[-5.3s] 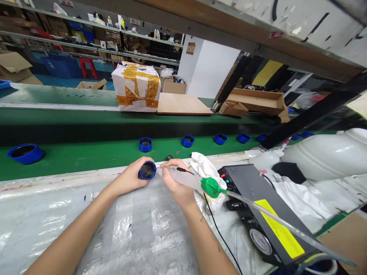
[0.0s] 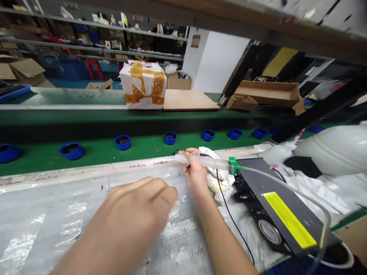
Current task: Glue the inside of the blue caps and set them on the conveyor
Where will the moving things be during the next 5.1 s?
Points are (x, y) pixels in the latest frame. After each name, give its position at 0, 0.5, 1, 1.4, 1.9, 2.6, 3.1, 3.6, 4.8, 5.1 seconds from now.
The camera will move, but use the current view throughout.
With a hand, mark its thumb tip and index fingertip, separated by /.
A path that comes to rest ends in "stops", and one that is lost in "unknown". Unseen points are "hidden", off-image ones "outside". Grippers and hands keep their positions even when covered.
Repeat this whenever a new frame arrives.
clear glue syringe with green adapter: (208, 162) (214, 160) (215, 161) (198, 170) (193, 175) (193, 175) (190, 177) (186, 180) (183, 179) (183, 180)
blue cap with black inside: (170, 137) (170, 137) (159, 155) (151, 162) stops
left hand: (160, 197)/(164, 199) (157, 146)/(153, 142) (162, 161)/(160, 149) (155, 170)/(156, 158) stops
right hand: (186, 151)/(188, 150) (200, 147)/(200, 148) (205, 148)/(200, 147) (173, 162)/(175, 160) (169, 165)/(170, 162) (167, 168)/(168, 165) (163, 171)/(164, 168) (158, 174)/(160, 170) (157, 169)/(160, 166) (157, 168)/(160, 164)

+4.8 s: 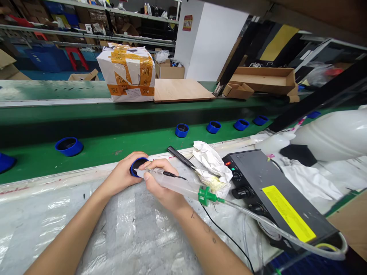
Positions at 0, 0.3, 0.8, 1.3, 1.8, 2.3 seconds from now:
clear glue syringe with green adapter: (175, 184) (176, 184) (178, 182) (181, 179) (185, 177) (187, 177)
right hand: (144, 174)/(148, 170) (145, 173)/(148, 168) (149, 169)/(153, 164) (154, 165)/(157, 161) (158, 162)/(160, 160) (157, 164)/(158, 163)

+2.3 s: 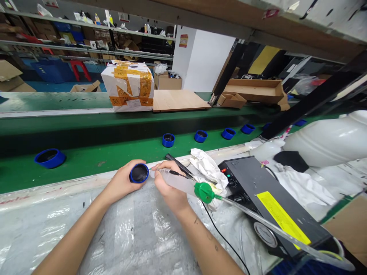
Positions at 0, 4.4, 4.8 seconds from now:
clear glue syringe with green adapter: (183, 184) (203, 173) (208, 168)
blue cap with black inside: (139, 173) (74, 153) (74, 153)
blue cap with black inside: (168, 140) (168, 140) (144, 147)
right hand: (156, 172)/(157, 170) (179, 155)/(182, 155) (189, 152)/(190, 153)

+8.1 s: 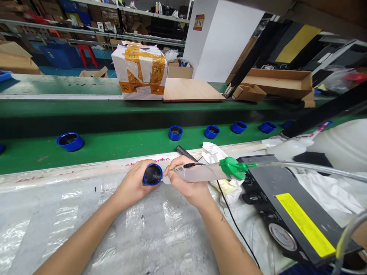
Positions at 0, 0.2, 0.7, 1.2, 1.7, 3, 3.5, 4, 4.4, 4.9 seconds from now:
clear glue syringe with green adapter: (202, 173) (200, 174) (198, 175) (197, 178) (197, 180) (207, 172) (213, 169) (218, 164) (219, 160) (223, 161)
blue cap with black inside: (153, 174) (152, 174) (152, 174) (153, 175) (155, 175) (158, 174) (154, 169) (107, 134) stops
blue cap with black inside: (175, 133) (175, 133) (175, 133) (175, 133) (175, 133) (175, 133) (175, 133) (175, 133) (175, 133) (163, 142)
left hand: (159, 180)/(157, 166) (159, 180)/(157, 166) (156, 181)/(157, 167) (154, 181)/(157, 165) (157, 181)/(158, 165) (159, 180)/(157, 165) (153, 174)/(149, 158) unknown
right hand: (168, 174)/(170, 174) (166, 175)/(168, 176) (164, 175)/(164, 176) (161, 176)/(161, 175) (160, 171)/(161, 170) (172, 161)/(173, 162) (182, 154)/(184, 150) (193, 148)/(195, 146) (205, 145)/(203, 146) (207, 144)/(203, 144)

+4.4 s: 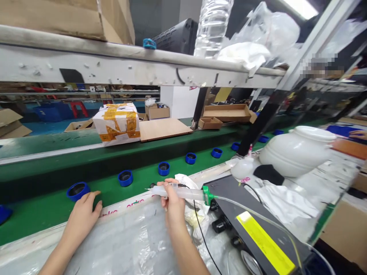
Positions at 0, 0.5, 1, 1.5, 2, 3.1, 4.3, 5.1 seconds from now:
clear glue syringe with green adapter: (181, 192) (182, 194) (164, 210) (162, 208) (162, 209) (158, 210) (153, 219) (151, 223)
blue cap with black inside: (125, 178) (124, 188) (109, 217) (109, 217) (111, 217) (110, 217) (109, 220) (111, 218)
left hand: (104, 198)/(103, 190) (129, 194)/(123, 183) (126, 222)/(128, 207) stops
right hand: (166, 182)/(167, 182) (166, 181)/(167, 180) (136, 209)/(136, 205) (138, 206)/(138, 205) (137, 209)/(137, 207) (134, 216)/(131, 215) (123, 225)/(122, 221) (120, 224)/(121, 219)

